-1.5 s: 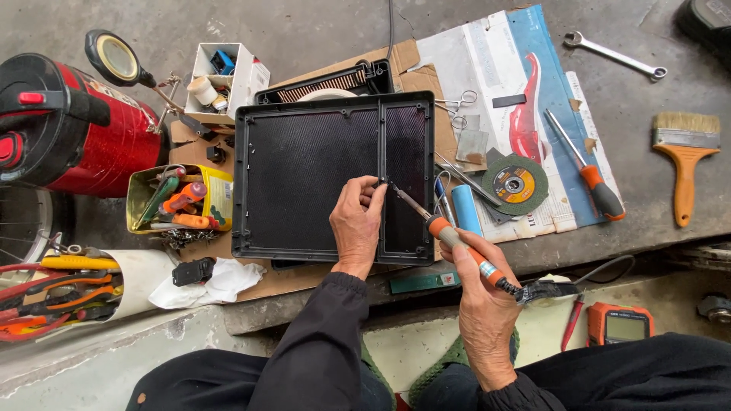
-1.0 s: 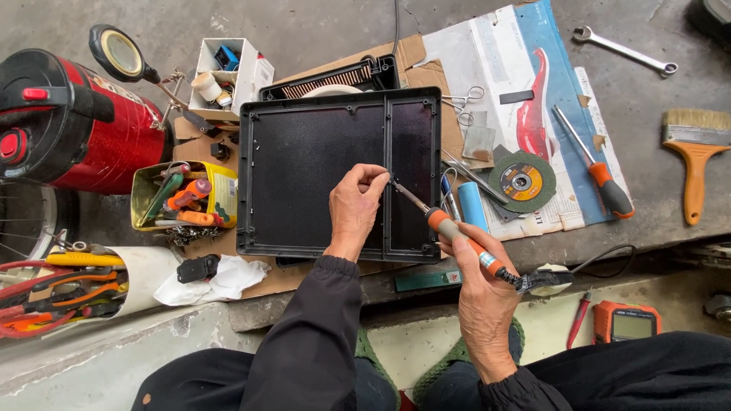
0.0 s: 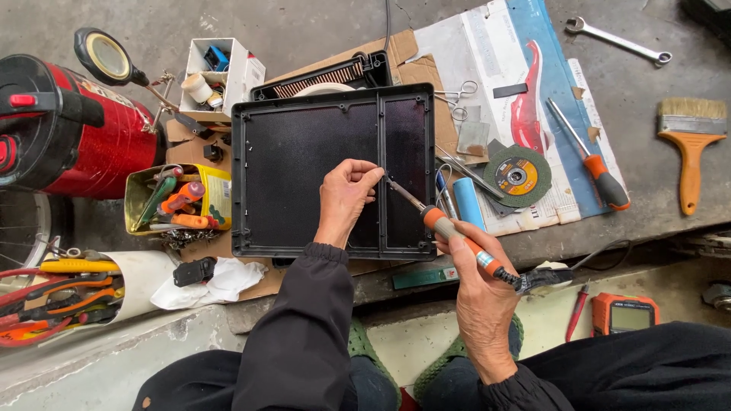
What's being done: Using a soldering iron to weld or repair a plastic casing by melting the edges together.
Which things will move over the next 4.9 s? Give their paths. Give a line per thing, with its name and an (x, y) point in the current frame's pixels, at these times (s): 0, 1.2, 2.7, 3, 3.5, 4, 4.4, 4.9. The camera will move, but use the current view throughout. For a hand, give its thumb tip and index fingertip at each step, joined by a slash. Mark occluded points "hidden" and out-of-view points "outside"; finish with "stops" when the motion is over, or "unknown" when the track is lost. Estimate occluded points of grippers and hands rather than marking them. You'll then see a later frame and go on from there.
orange and grey soldering iron: (445, 228) (450, 233) (445, 229) (436, 226) (415, 231) (400, 235) stops
right hand: (456, 241)/(453, 223) (462, 246)/(460, 229) (454, 243)/(450, 226) (438, 240)/(437, 221) (408, 259)/(407, 230) (392, 269)/(389, 241) (387, 274)/(383, 246) (389, 278)/(382, 252)

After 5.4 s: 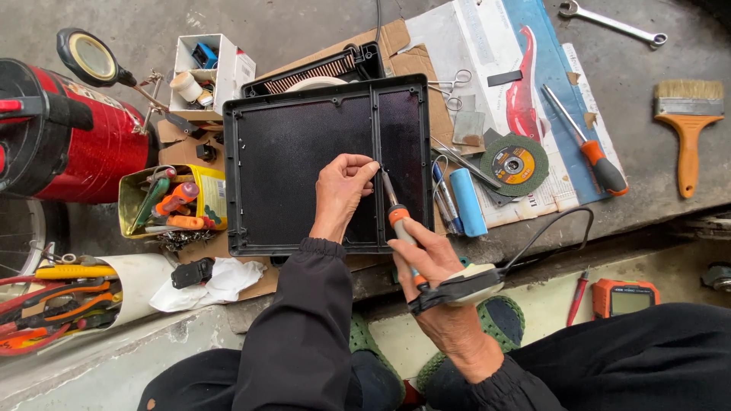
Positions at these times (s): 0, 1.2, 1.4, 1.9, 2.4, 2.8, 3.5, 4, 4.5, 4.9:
orange and grey soldering iron: (403, 229) (415, 226) (420, 220) (410, 227) (448, 202) (448, 189) (454, 200) (445, 205) stops
right hand: (398, 268)/(391, 241) (411, 261)/(402, 237) (418, 252)/(411, 228) (404, 266)/(398, 238) (453, 216)/(454, 195) (457, 195)/(459, 180) (464, 210)/(468, 194) (452, 218)/(449, 200) (457, 217)/(455, 201) (452, 223)/(450, 206)

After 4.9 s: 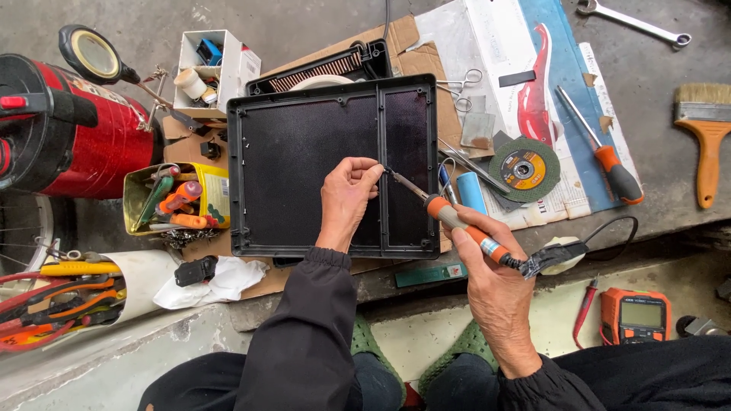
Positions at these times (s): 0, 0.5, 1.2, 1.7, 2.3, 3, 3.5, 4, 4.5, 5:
orange and grey soldering iron: (450, 217) (443, 220) (437, 224) (423, 229) (418, 229) (435, 216) (412, 232) (436, 225) (429, 228) (437, 227)
right hand: (458, 233)/(456, 214) (450, 241)/(447, 219) (446, 247)/(445, 222) (428, 249)/(426, 228) (423, 248)/(422, 229) (438, 241)/(435, 216) (404, 277)/(399, 241) (435, 253)/(434, 224) (426, 259)/(424, 228) (435, 257)/(434, 227)

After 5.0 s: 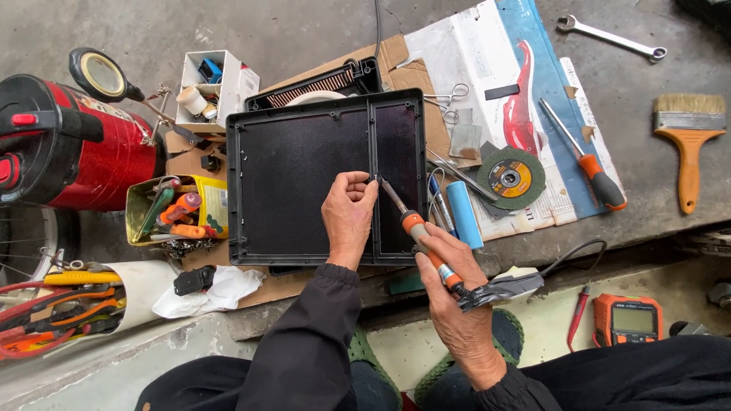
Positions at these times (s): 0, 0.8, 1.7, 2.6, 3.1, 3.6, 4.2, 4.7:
orange and grey soldering iron: (421, 234) (414, 238) (410, 243) (416, 238) (418, 236) (408, 238) stops
right hand: (420, 262)/(419, 234) (411, 271)/(410, 239) (408, 280)/(405, 249) (415, 269)/(413, 239) (418, 263)/(415, 237) (405, 272)/(401, 242) (400, 274)/(395, 243) (398, 275)/(394, 243)

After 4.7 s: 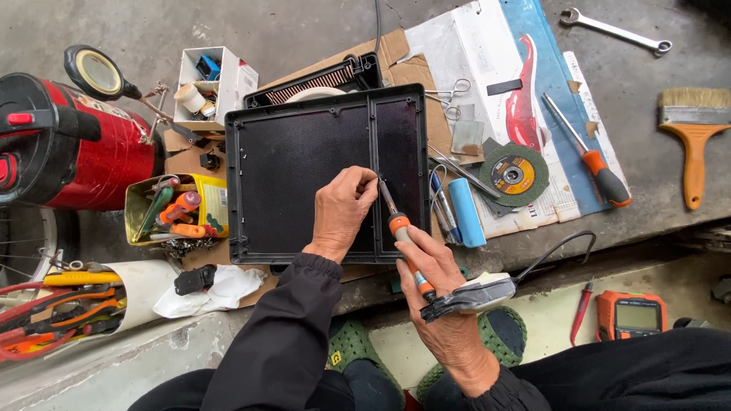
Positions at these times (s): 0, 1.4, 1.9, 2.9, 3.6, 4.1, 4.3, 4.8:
orange and grey soldering iron: (404, 237) (397, 241) (398, 241) (395, 243) (378, 251) (383, 254) (417, 241) (437, 221)
left hand: (371, 181)/(372, 186) (377, 175)/(371, 177) (374, 173)/(372, 175) (376, 169)/(373, 176) (378, 163)/(367, 179) (355, 178)/(360, 183) (358, 197)/(360, 195) (364, 220)/(365, 207)
right hand: (401, 274)/(397, 242) (390, 282)/(385, 250) (392, 280)/(387, 249) (386, 285)/(380, 254) (374, 298)/(358, 264) (375, 299)/(366, 264) (415, 273)/(411, 246) (444, 235)/(444, 225)

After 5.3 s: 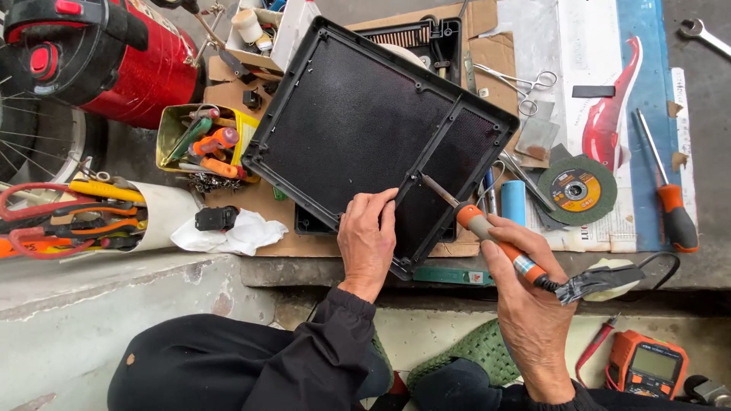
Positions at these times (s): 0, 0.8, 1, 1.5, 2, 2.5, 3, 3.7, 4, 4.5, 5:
orange and grey soldering iron: (482, 227) (495, 204) (500, 200) (494, 211) (492, 219) (472, 226) (479, 225) (494, 223) (505, 228) (499, 231) (496, 232)
left hand: (389, 205)/(396, 192) (390, 204)/(394, 191) (394, 202)/(397, 188) (409, 181)/(409, 179) stops
right hand: (488, 246)/(488, 233) (510, 211)/(508, 200) (517, 207)/(514, 198) (510, 221)/(507, 205) (507, 230)/(508, 216) (480, 248)/(480, 231) (488, 244)/(490, 228) (506, 240)/(509, 224) (524, 240)/(525, 227) (520, 243)/(521, 231) (516, 243)/(517, 234)

